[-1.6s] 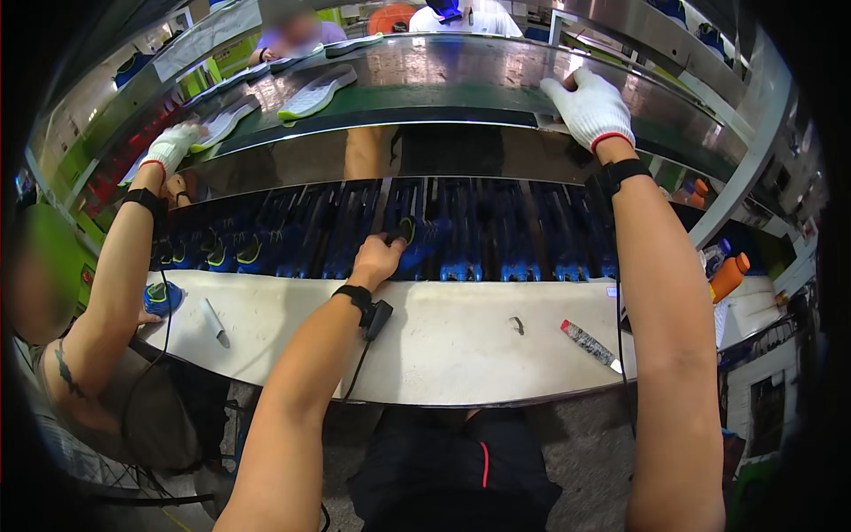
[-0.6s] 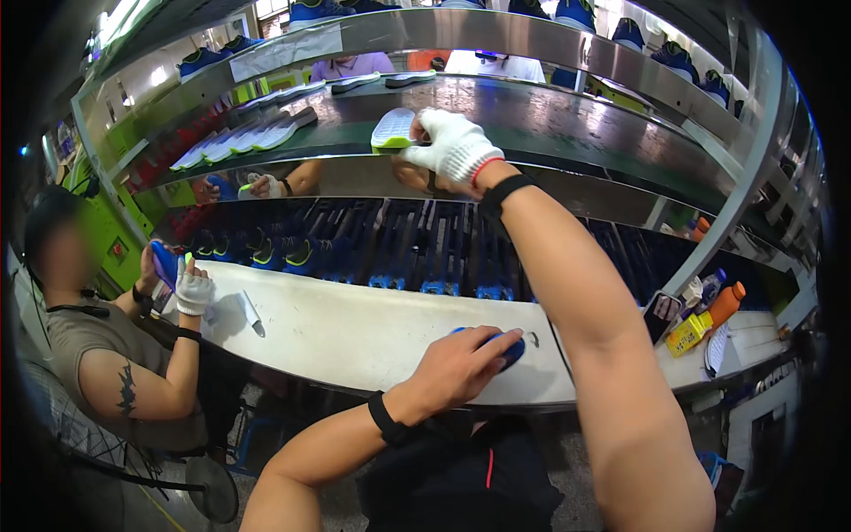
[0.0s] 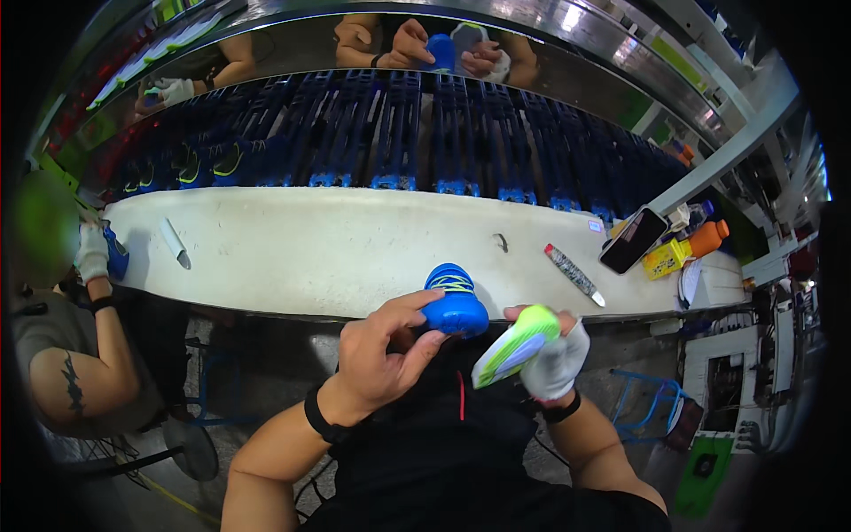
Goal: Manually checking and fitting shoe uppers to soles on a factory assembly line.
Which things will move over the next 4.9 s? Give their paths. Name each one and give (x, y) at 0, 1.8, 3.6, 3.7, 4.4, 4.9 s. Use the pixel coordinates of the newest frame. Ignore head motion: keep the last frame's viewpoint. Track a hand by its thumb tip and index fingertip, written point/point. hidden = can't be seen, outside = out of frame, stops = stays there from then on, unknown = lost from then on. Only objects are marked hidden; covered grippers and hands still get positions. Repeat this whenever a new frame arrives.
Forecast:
blue shoe upper: (453, 301) (388, 309) (386, 295) (376, 281) (448, 277) (432, 316)
white and lime shoe sole: (515, 346) (392, 342) (426, 296) (413, 273) (473, 272) (449, 357)
left hand: (442, 335)/(431, 306) (389, 363)/(367, 297) (391, 343)/(388, 261) (385, 330)/(379, 249) (431, 314)/(424, 254) (393, 387)/(430, 288)
right hand: (557, 349)/(530, 324) (412, 346)/(441, 333) (400, 339)/(408, 233) (368, 319)/(378, 224) (489, 278)/(466, 222) (421, 350)/(449, 282)

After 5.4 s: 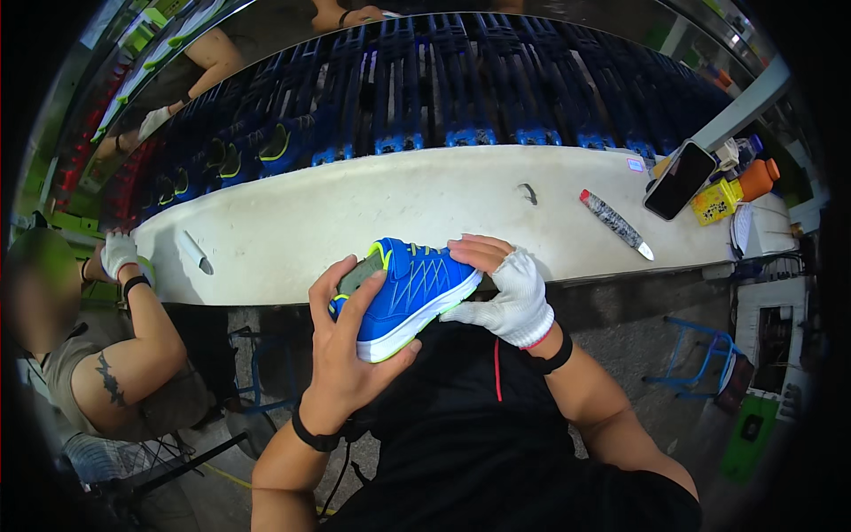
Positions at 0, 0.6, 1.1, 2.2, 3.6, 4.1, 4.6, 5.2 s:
blue shoe upper: (403, 286) (512, 286) (525, 235) hidden hidden hidden hidden hidden
white and lime shoe sole: (423, 321) (507, 341) (525, 277) hidden hidden hidden hidden hidden
left hand: (405, 341)/(383, 273) (412, 281)/(403, 242) (383, 249)/(381, 254) (377, 256)/(372, 260) (409, 412)/(394, 416) (409, 422)/(398, 434) (347, 420)/(350, 421) (255, 144)/(260, 147)
right hand: (441, 315)/(455, 253) (491, 370)/(574, 273) (543, 297)/(615, 198) outside outside outside outside outside

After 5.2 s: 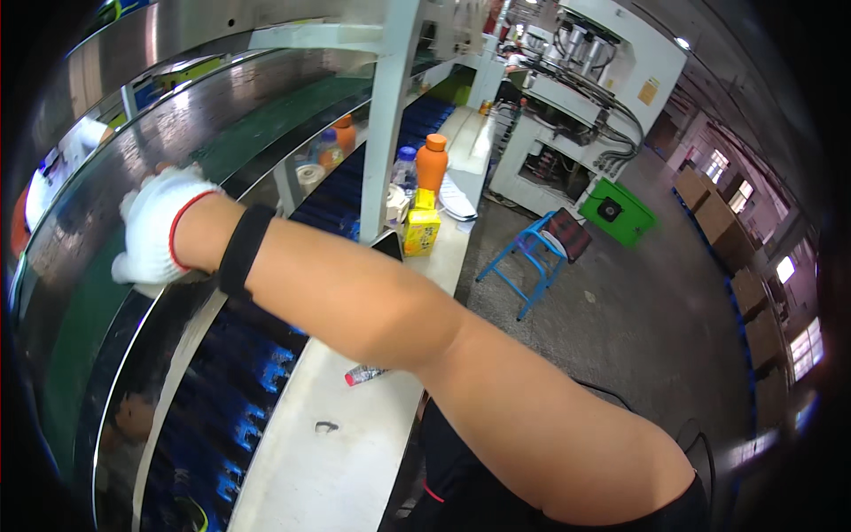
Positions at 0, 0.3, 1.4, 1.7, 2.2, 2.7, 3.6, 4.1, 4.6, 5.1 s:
blue shoe upper: (189, 500) (189, 500) (189, 500) (189, 500) (189, 500) (189, 500) (275, 508) (302, 519) outside outside
white and lime shoe sole: hidden hidden hidden hidden hidden hidden hidden hidden (357, 481) outside
left hand: (161, 524)/(167, 523) (148, 406)/(156, 404) unknown
right hand: (129, 272)/(144, 212) (120, 283)/(122, 221) (122, 254)/(144, 209) (123, 245)/(128, 202) unknown

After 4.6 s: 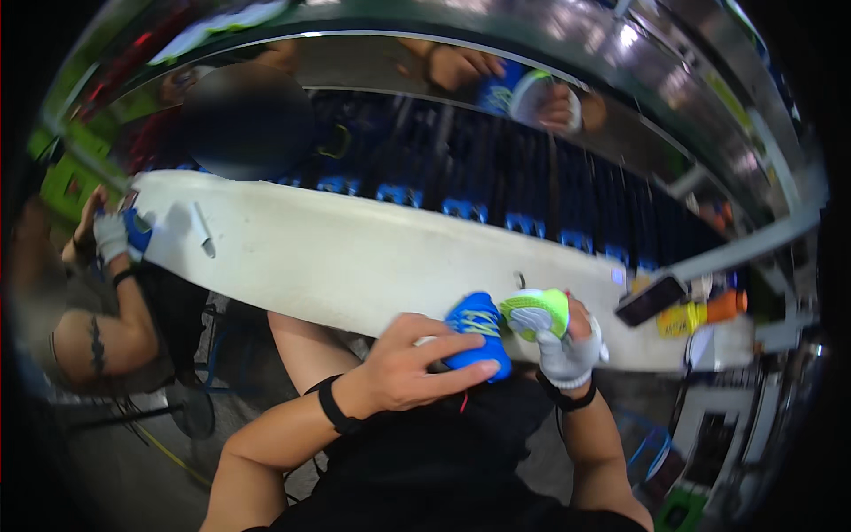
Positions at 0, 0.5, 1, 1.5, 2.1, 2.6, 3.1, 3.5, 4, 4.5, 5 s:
blue shoe upper: (477, 335) (476, 332) (475, 333) (449, 316) (412, 324) (499, 342) (470, 346) (462, 349) (442, 355) (406, 303) (400, 285)
white and lime shoe sole: (535, 315) (479, 384) (470, 382) (418, 360) (402, 354) (509, 376) (486, 393) (469, 397) (450, 390) (444, 292) (436, 257)
left hand: (461, 377)/(489, 367) (461, 393)/(442, 377) (460, 391)/(433, 370) (431, 379)/(441, 291) (386, 365)/(380, 307) (467, 386)/(478, 356) (467, 408)/(462, 392) (465, 408)/(445, 383) (398, 353)/(410, 316) (407, 348)/(416, 274) (404, 322)/(402, 253)
right hand: (535, 333)/(549, 319) (479, 413)/(485, 380) (455, 390)/(490, 379) (407, 372)/(439, 358) (423, 363)/(451, 353) (471, 418)/(532, 341) (444, 424)/(494, 365) (456, 433)/(483, 387) (571, 337)/(527, 348) (412, 317)/(431, 252) (424, 252)/(428, 230)

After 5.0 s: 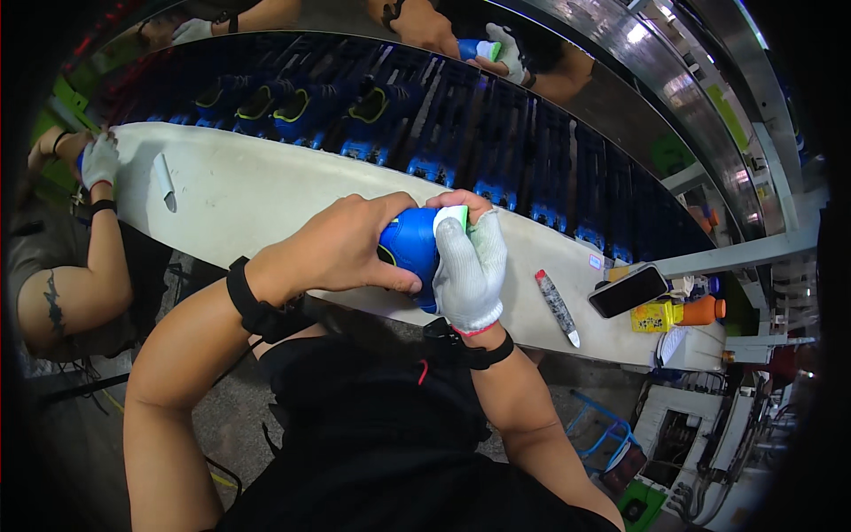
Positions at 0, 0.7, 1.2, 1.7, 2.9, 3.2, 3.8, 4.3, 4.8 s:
blue shoe upper: (414, 250) (418, 246) (474, 271) (471, 336) (369, 283) (375, 292) (364, 292) (509, 308) hidden
white and lime shoe sole: (452, 226) (475, 244) (512, 254) (496, 345) (362, 331) (368, 329) (391, 325) (498, 347) hidden
blue shoe upper: (379, 104) (379, 104) (379, 104) (379, 104) (379, 104) (379, 104) (379, 104) (429, 114) (411, 146)
left hand: (408, 288)/(409, 219) (410, 277)/(404, 209) (462, 295)/(462, 234) (421, 344)/(475, 293) (351, 331)/(391, 294) (354, 348)/(374, 258) (354, 326)/(339, 246) (428, 143)/(420, 112) (387, 124)/(375, 130)
right hand: (439, 220)/(442, 199) (508, 207)/(489, 188) (536, 250)/(509, 216) (482, 402)/(505, 263) (374, 329)/(387, 316) (371, 342)/(409, 266) (369, 351)/(401, 267) (476, 370)/(558, 310) unknown

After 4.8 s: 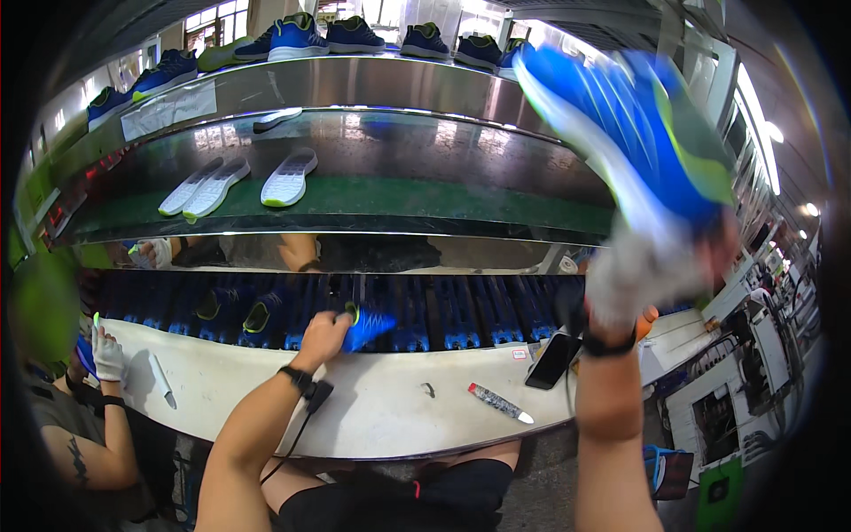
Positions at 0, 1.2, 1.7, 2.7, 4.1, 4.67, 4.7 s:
blue shoe upper: (366, 327) (400, 427) (399, 438) (360, 447) (427, 448) (432, 454) (432, 453)
white and lime shoe sole: (287, 178) (469, 379) (400, 465) (367, 466) (430, 465) (420, 477) (421, 476)
left hand: (345, 316)/(337, 321) (370, 448)/(377, 423) (394, 472)/(371, 460) (354, 469)/(339, 452) (402, 474)/(399, 452) (403, 485)/(387, 468) (400, 484)/(384, 466)
right hand: (598, 207)/(677, 133) (459, 407)/(478, 360) (402, 477)/(410, 460) (368, 472)/(410, 464) (408, 498)/(432, 438) (414, 494)/(426, 456) (413, 495)/(426, 458)

